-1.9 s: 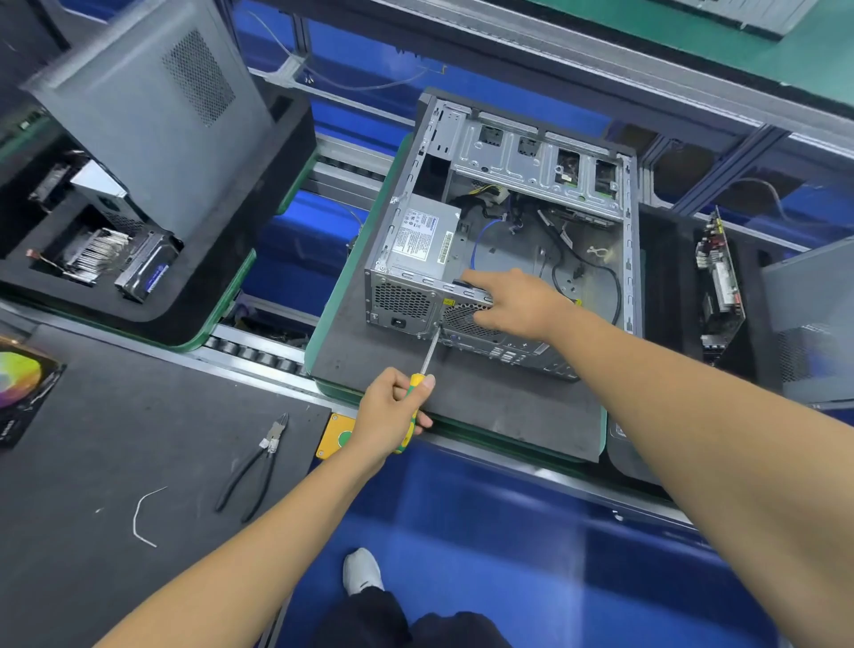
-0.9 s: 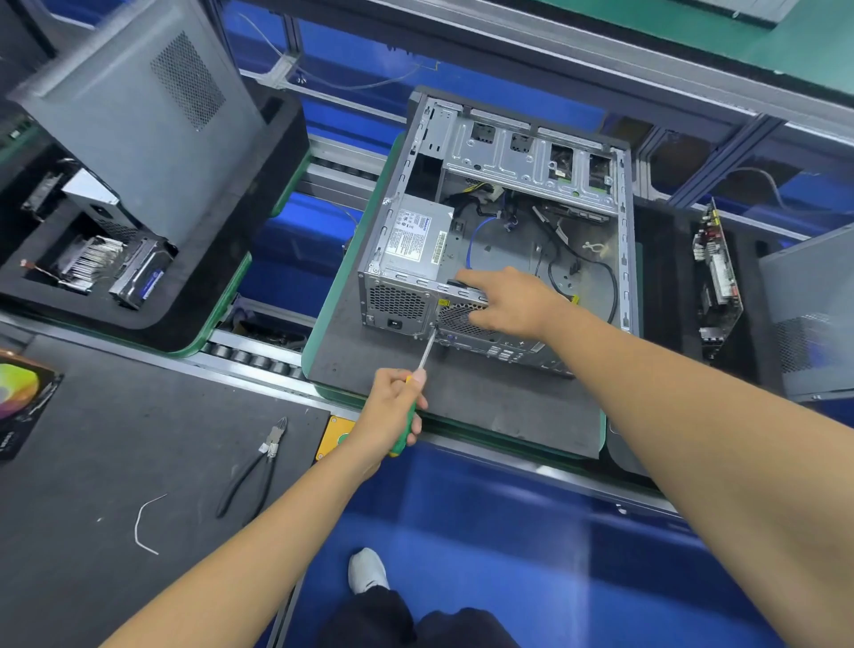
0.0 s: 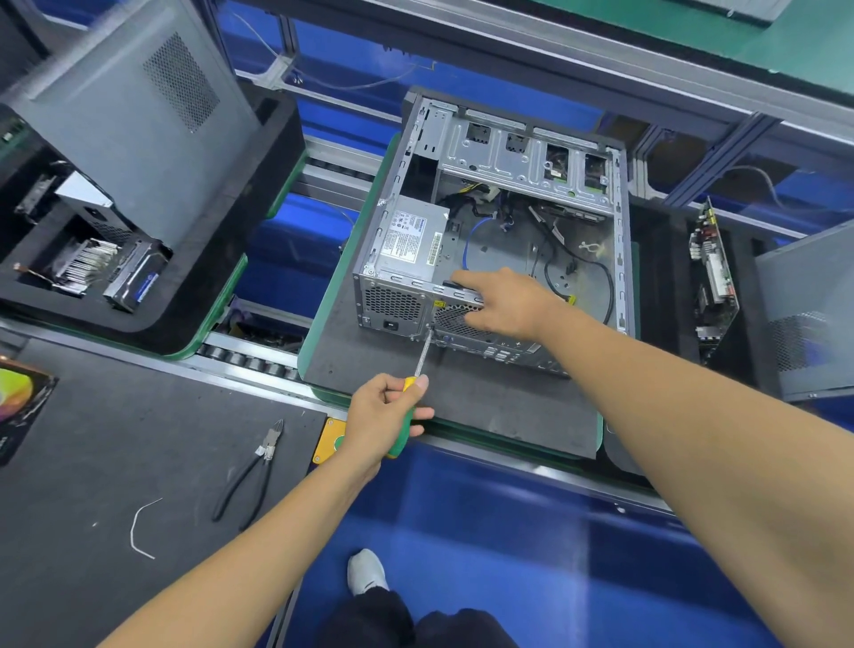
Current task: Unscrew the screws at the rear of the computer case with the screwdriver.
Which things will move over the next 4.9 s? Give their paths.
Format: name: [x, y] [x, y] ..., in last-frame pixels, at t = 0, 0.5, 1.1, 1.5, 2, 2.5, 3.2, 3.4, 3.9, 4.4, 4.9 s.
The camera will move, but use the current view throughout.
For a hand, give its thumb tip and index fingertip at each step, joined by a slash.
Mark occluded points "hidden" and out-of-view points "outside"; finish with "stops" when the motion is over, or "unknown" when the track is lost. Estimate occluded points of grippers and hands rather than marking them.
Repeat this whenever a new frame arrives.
green and yellow screwdriver: [411, 390] [409, 391] [415, 398] [411, 396] [413, 399] [415, 401] [373, 389] [385, 382] [370, 387] [365, 381] [377, 408]
left hand: [422, 378]/[414, 394] [428, 381]/[408, 393] [431, 357]/[425, 371] [418, 354]/[434, 372] [426, 345]/[435, 351] [431, 329]/[431, 338] [449, 370]/[439, 346] [439, 370]/[430, 363] [447, 359]/[428, 378] [437, 365]/[422, 371] [441, 358]/[429, 359]

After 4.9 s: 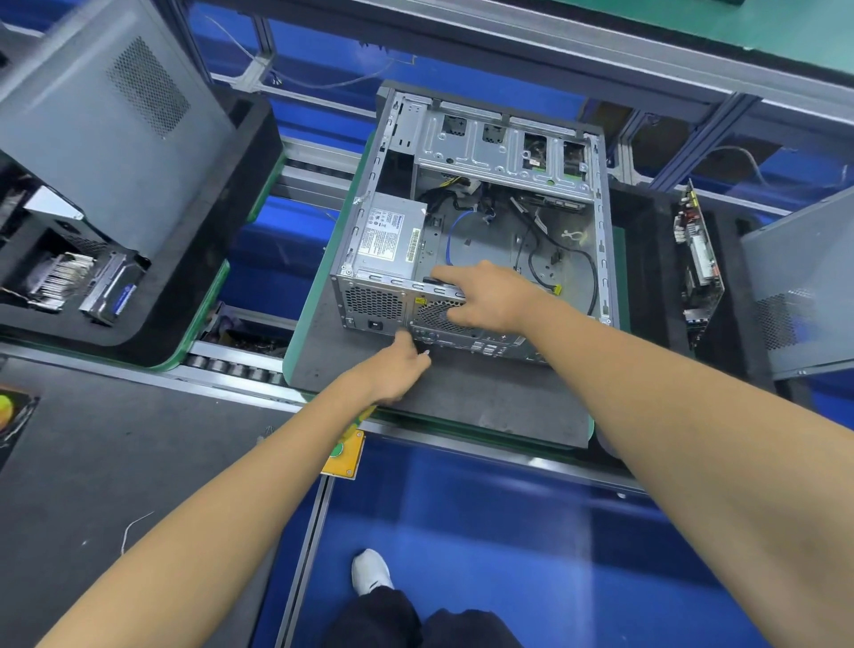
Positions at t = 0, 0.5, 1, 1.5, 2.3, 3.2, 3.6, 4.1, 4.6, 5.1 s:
green and yellow screwdriver: [364, 409] [449, 446] [466, 421] [455, 409] [456, 405] [459, 407] [460, 407] [465, 402] stops
left hand: [427, 355]/[415, 356] [459, 391]/[468, 397] [469, 380]/[479, 387] [466, 364]/[473, 348] [466, 365]/[475, 353] [470, 376]/[455, 348] [477, 359]/[462, 377] [486, 396]/[463, 373] [466, 377]/[461, 371] [483, 390]/[465, 376]
right hand: [447, 307]/[431, 275] [448, 309]/[431, 279] [447, 307]/[428, 271] [448, 307]/[429, 276] [449, 307]/[432, 278] [449, 307]/[433, 277] [449, 306]/[430, 272] [450, 307]/[430, 273] [448, 308]/[436, 283] [453, 304]/[454, 301]

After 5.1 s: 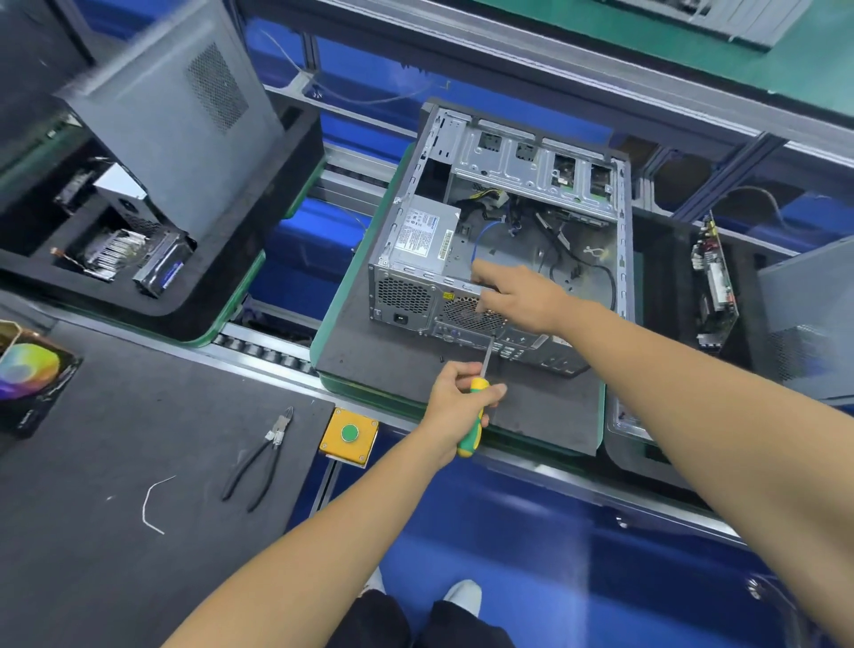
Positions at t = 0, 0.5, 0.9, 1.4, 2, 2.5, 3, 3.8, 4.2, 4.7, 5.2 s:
left hand: [500, 386]/[483, 372] [487, 382]/[480, 373] [475, 373]/[475, 390] [475, 374]/[485, 399] [474, 374]/[483, 397] [484, 382]/[486, 404] [490, 384]/[468, 401] [478, 379]/[481, 402] [489, 387]/[467, 397] [488, 383]/[472, 395] [472, 379]/[494, 401]
right hand: [479, 301]/[481, 298] [506, 307]/[502, 295] [506, 306]/[509, 297] [507, 310]/[503, 296] [507, 312]/[502, 296] [507, 312]/[502, 293] [504, 314]/[500, 293] [506, 314]/[499, 292] [507, 314]/[498, 293] [508, 312]/[501, 293] [509, 308]/[492, 289]

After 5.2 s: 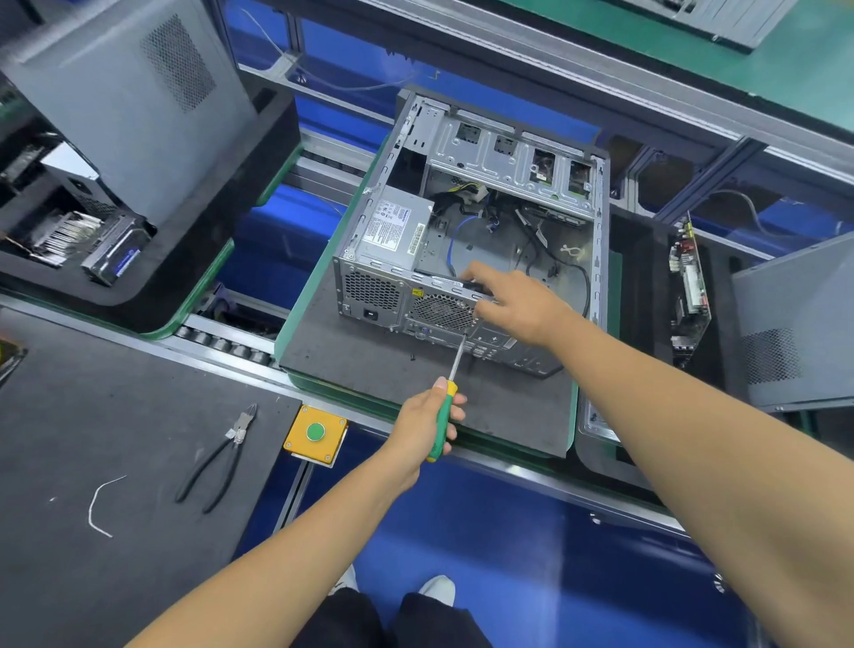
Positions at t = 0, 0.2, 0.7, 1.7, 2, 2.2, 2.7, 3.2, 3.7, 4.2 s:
left hand: [441, 379]/[463, 402] [441, 377]/[460, 401] [449, 383]/[446, 399] [455, 380]/[441, 391] [452, 380]/[450, 401] [445, 378]/[453, 399] [454, 377]/[450, 391] [448, 375]/[447, 388] [460, 377]/[442, 383] [449, 376]/[450, 393]
right hand: [480, 306]/[464, 286] [484, 293]/[478, 296] [473, 300]/[490, 300] [470, 303]/[495, 297] [469, 304]/[490, 297] [471, 303]/[481, 296] [473, 301]/[486, 298] [476, 308]/[459, 287] stops

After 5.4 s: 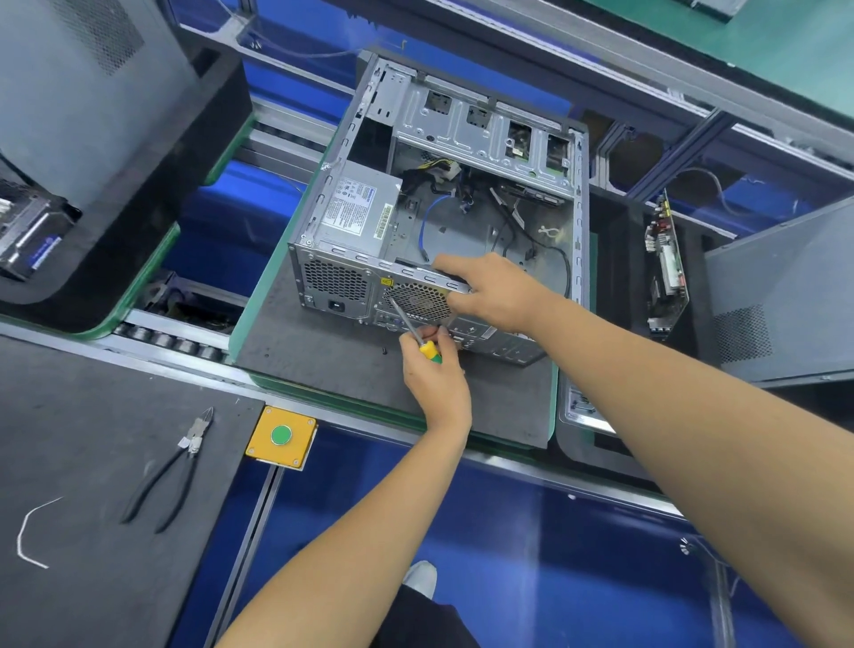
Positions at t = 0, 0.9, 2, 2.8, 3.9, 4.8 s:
green and yellow screwdriver: [431, 353] [436, 341] [443, 351] [440, 349] [438, 352] [366, 326]
left hand: [439, 328]/[436, 335] [444, 330]/[435, 334] [436, 322]/[451, 327] [438, 321]/[446, 326] [443, 327]/[447, 327] [366, 344]/[392, 328]

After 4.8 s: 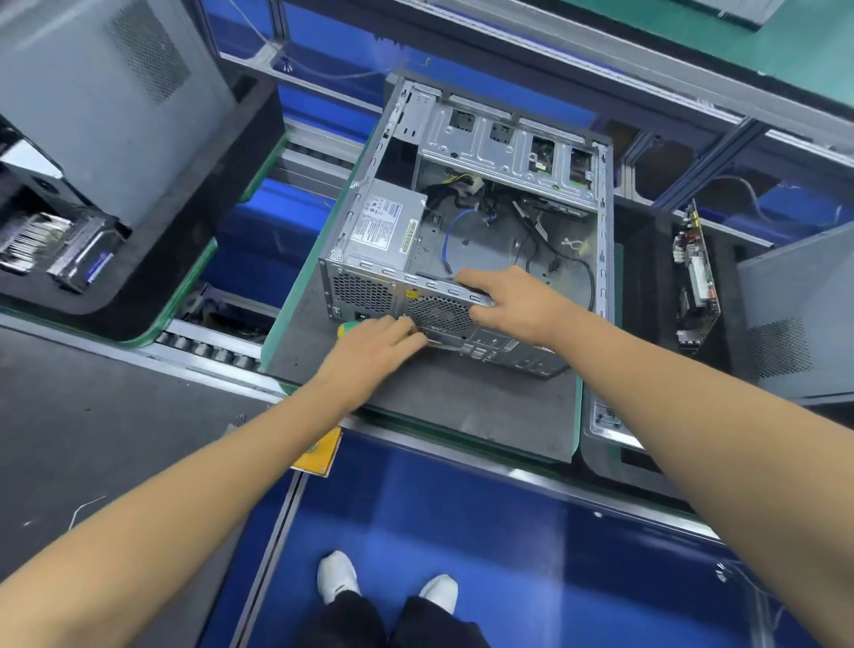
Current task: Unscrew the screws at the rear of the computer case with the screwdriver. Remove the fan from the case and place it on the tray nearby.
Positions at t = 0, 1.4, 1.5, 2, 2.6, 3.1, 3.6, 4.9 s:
left hand: [391, 355]/[416, 339] [406, 354]/[399, 347] [404, 353]/[398, 346] [416, 351]/[410, 344] [591, 425]/[596, 428] [643, 413]/[630, 408] [553, 396]/[539, 390] [457, 340]/[447, 346]
right hand: [474, 311]/[455, 295] [482, 279]/[466, 265] [482, 278]/[474, 256] [535, 261]/[526, 254] [608, 428]/[603, 434] [658, 413]/[655, 427] [656, 382]/[658, 369] [471, 294]/[465, 317]

